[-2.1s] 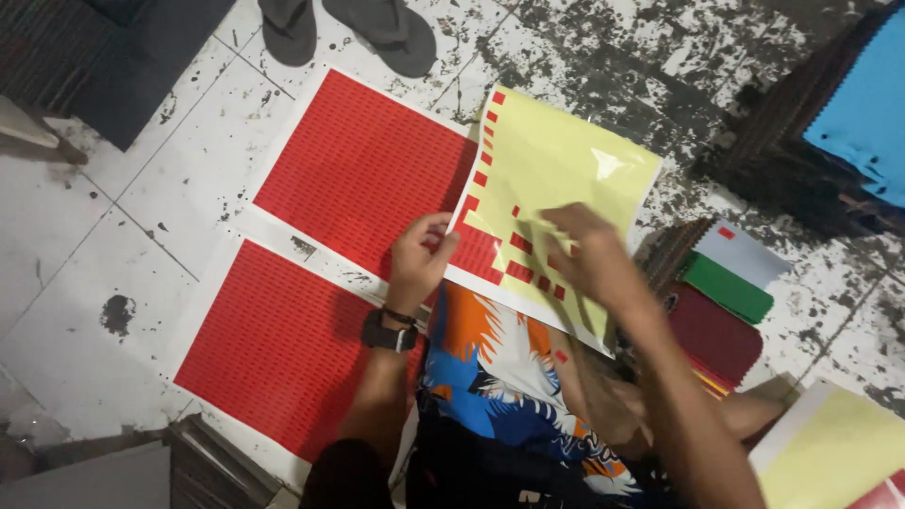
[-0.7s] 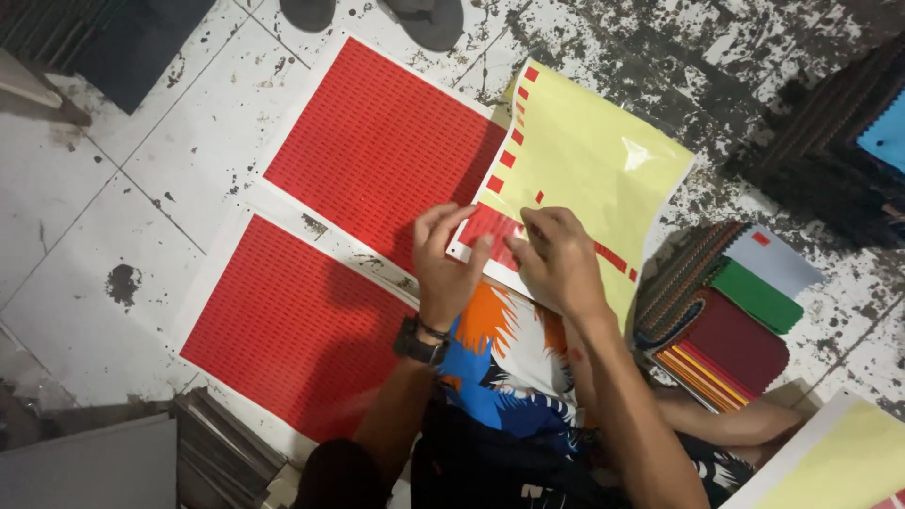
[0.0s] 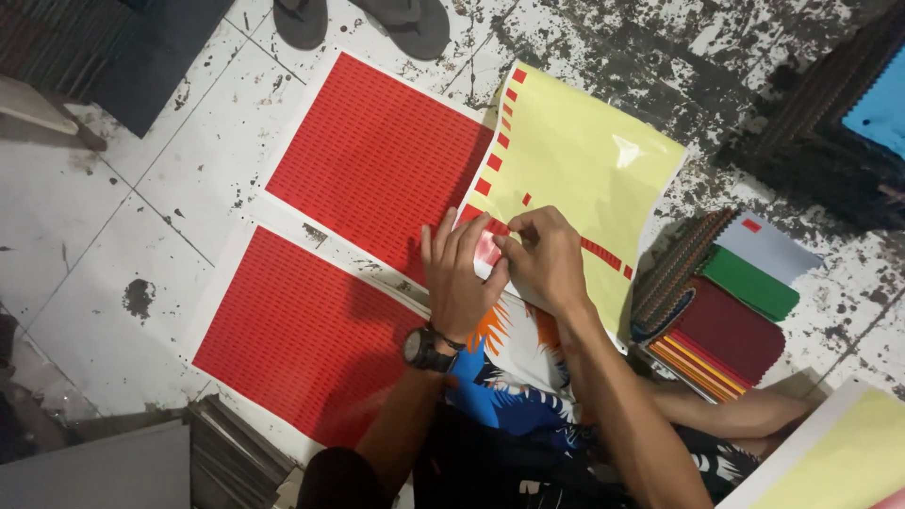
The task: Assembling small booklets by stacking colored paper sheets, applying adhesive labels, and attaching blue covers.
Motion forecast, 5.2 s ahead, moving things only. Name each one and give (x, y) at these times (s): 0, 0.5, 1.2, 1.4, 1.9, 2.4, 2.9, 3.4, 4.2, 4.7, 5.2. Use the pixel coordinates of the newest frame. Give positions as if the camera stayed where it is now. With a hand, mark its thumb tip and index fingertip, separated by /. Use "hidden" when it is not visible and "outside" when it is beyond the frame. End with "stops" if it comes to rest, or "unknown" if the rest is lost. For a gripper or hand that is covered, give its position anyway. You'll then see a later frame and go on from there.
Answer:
left hand: (505, 264)/(489, 215) (507, 262)/(492, 215) (508, 261)/(497, 220) (507, 262)/(478, 218) (492, 252)/(469, 208) (495, 239)/(445, 201) (492, 248)/(461, 196) (494, 261)/(465, 201) (487, 247)/(445, 192) (485, 247)/(440, 190) (456, 219)/(402, 188)
right hand: (498, 241)/(513, 226) (501, 242)/(511, 228) (507, 237)/(511, 232) (510, 245)/(516, 228) (499, 240)/(506, 227) (514, 261)/(499, 228) (493, 236)/(499, 226) (495, 238)/(495, 229) (490, 229)/(496, 214) (484, 224)/(488, 220) (494, 213)/(506, 193)

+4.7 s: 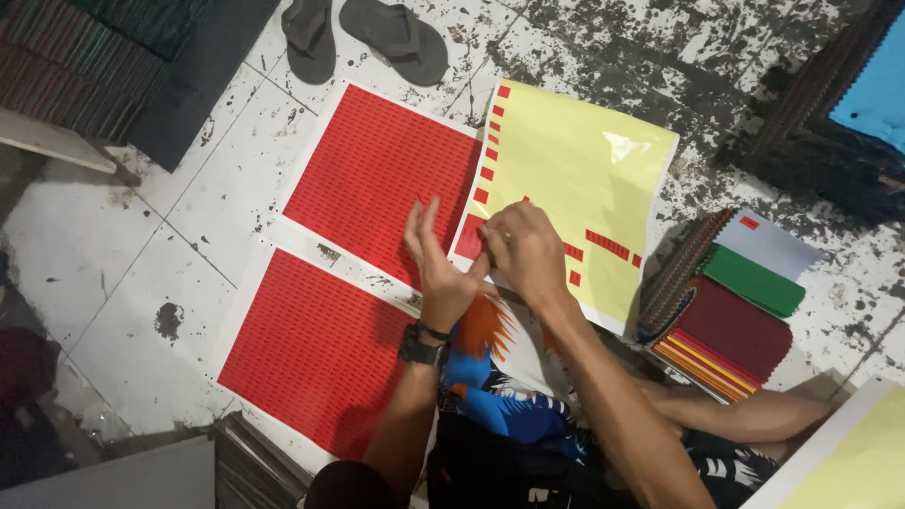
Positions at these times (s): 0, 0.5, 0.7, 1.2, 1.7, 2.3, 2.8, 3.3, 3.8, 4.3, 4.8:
multicolored fabric swatch booklet: (725, 300) (725, 300) (725, 300) (725, 300) (725, 300) (725, 300) (701, 304) (711, 304) stops
left hand: (485, 254)/(439, 201) (456, 228)/(404, 201) (481, 251)/(429, 206) (481, 251)/(429, 206) (400, 223)/(386, 201) (679, 197)/(696, 198) (731, 211)/(738, 199) (723, 213)/(729, 202) (720, 210)/(723, 198) (724, 251)/(731, 194) (716, 243)/(726, 195)
right hand: (483, 231)/(487, 228) (491, 221)/(501, 201) (483, 231)/(489, 211) (484, 231)/(483, 222) (450, 282)/(459, 273) (708, 249)/(718, 236) (763, 237)/(769, 246) (761, 240)/(766, 250) (750, 257)/(756, 249) (756, 234)/(759, 244) (761, 239)/(760, 236)

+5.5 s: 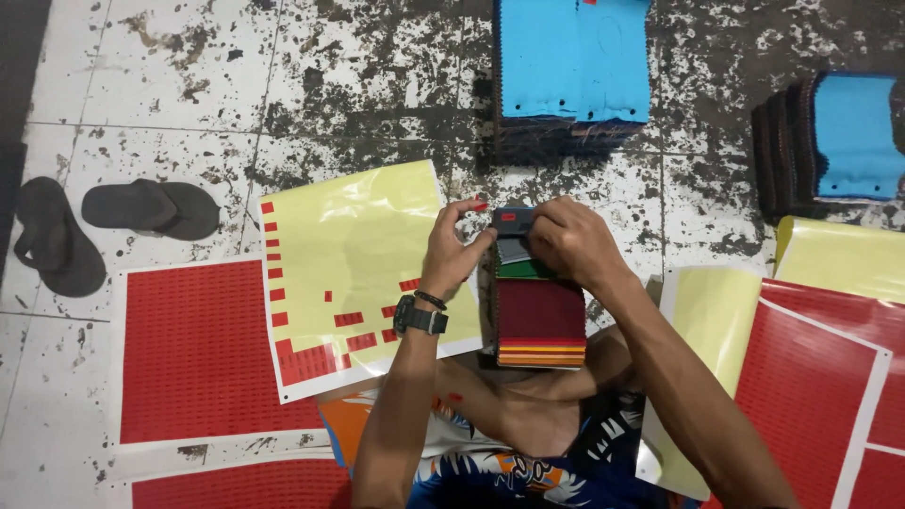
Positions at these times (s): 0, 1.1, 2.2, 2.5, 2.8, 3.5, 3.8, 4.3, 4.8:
small red label: (481, 208) (502, 222) (521, 219) (507, 220) hidden hidden hidden hidden hidden
left hand: (494, 232)/(483, 204) (487, 240)/(504, 219) (490, 235)/(504, 224) (491, 236)/(505, 224) (475, 232)/(496, 205) (486, 240)/(503, 198) (486, 228)/(492, 213) (490, 238)/(502, 226) (482, 227)/(490, 200)
right hand: (531, 228)/(542, 236) (523, 227)/(519, 223) (513, 227)/(519, 228) (526, 225)/(525, 207) (524, 213)/(524, 219) (519, 229)/(517, 227) (518, 224)/(516, 224) (515, 226)/(520, 226) (525, 215)/(529, 220)

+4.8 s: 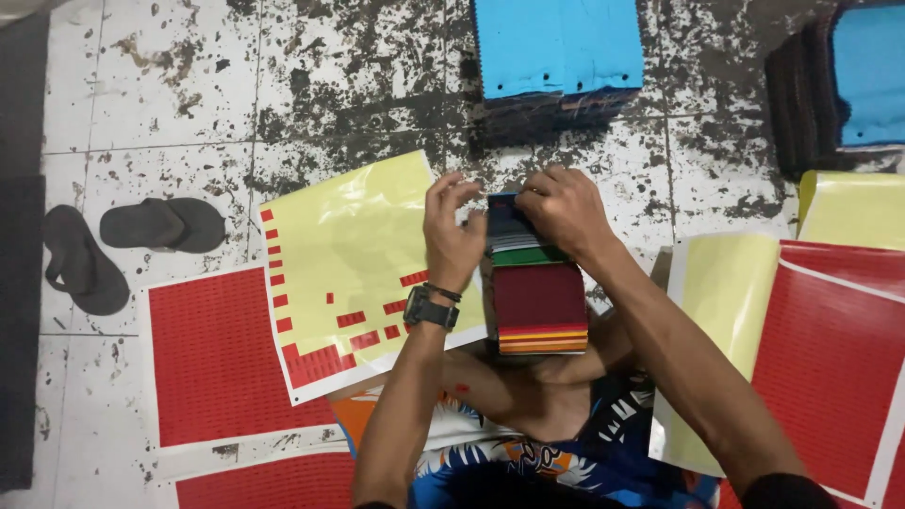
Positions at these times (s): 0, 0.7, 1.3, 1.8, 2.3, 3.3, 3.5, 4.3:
left hand: (473, 216)/(478, 188) (483, 216)/(494, 181) (479, 222)/(487, 183) (496, 219)/(487, 184) (488, 226)/(497, 214) (464, 208)/(457, 176) (461, 214)/(456, 183) (462, 215)/(456, 192)
right hand: (519, 198)/(524, 203) (511, 218)/(512, 222) (509, 215)/(505, 210) (511, 212)/(510, 212) (508, 211)/(513, 213) (521, 207)/(519, 193) (521, 205)/(522, 202) (520, 216)/(516, 198)

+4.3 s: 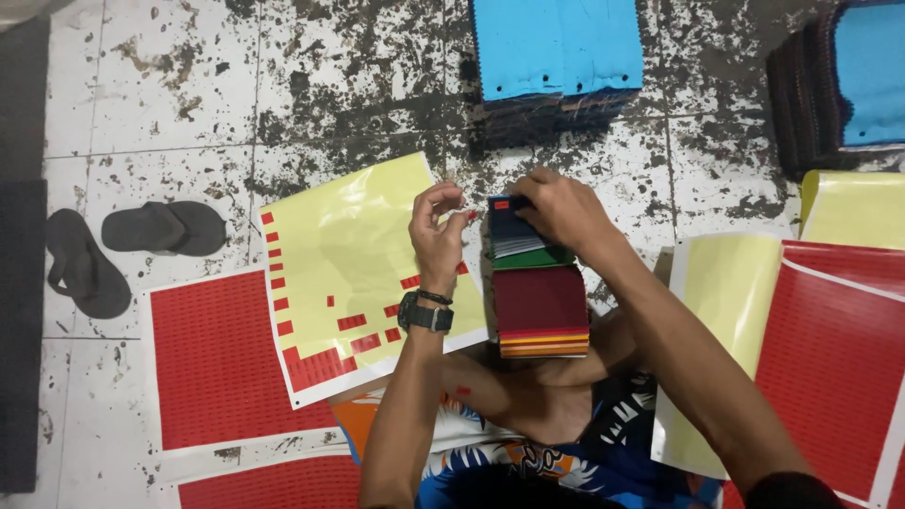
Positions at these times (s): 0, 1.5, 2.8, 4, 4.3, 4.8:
small red label: (471, 216) (501, 211) hidden (501, 210) stops
left hand: (463, 215)/(457, 193) (469, 217)/(479, 206) (477, 185)/(488, 172) (491, 226)/(490, 221) (490, 227)/(494, 219) (488, 225)/(491, 207)
right hand: (521, 217)/(517, 198) (506, 211)/(510, 215) (514, 245)/(511, 228) (520, 218)/(525, 217) (519, 214)/(522, 212) (522, 214)/(521, 197)

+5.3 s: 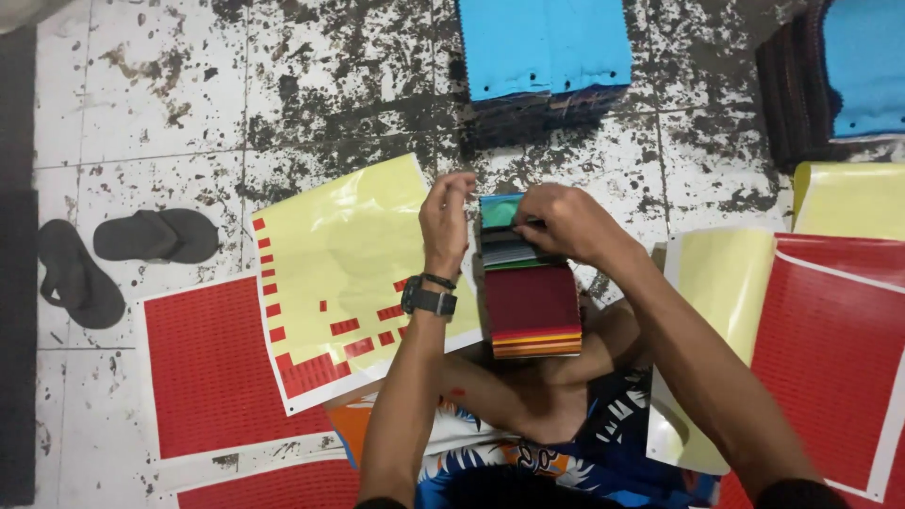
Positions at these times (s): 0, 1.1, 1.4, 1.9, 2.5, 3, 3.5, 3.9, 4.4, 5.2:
left hand: (459, 181)/(473, 174) (485, 218)/(483, 209) (480, 217)/(481, 212) (485, 213)/(476, 204) (489, 210)/(483, 203) (492, 211)/(493, 202) (494, 220)/(490, 215) (485, 231)/(495, 203) (483, 259)/(499, 189) (481, 229)/(488, 181)
right hand: (519, 230)/(524, 227) (501, 222)/(505, 216) (502, 214)/(503, 213) (502, 209)/(505, 210) (532, 208)/(529, 198) (530, 199)/(534, 206) (527, 231)/(531, 220) (539, 265)/(508, 204) (530, 236)/(503, 193) (541, 261)/(484, 192)

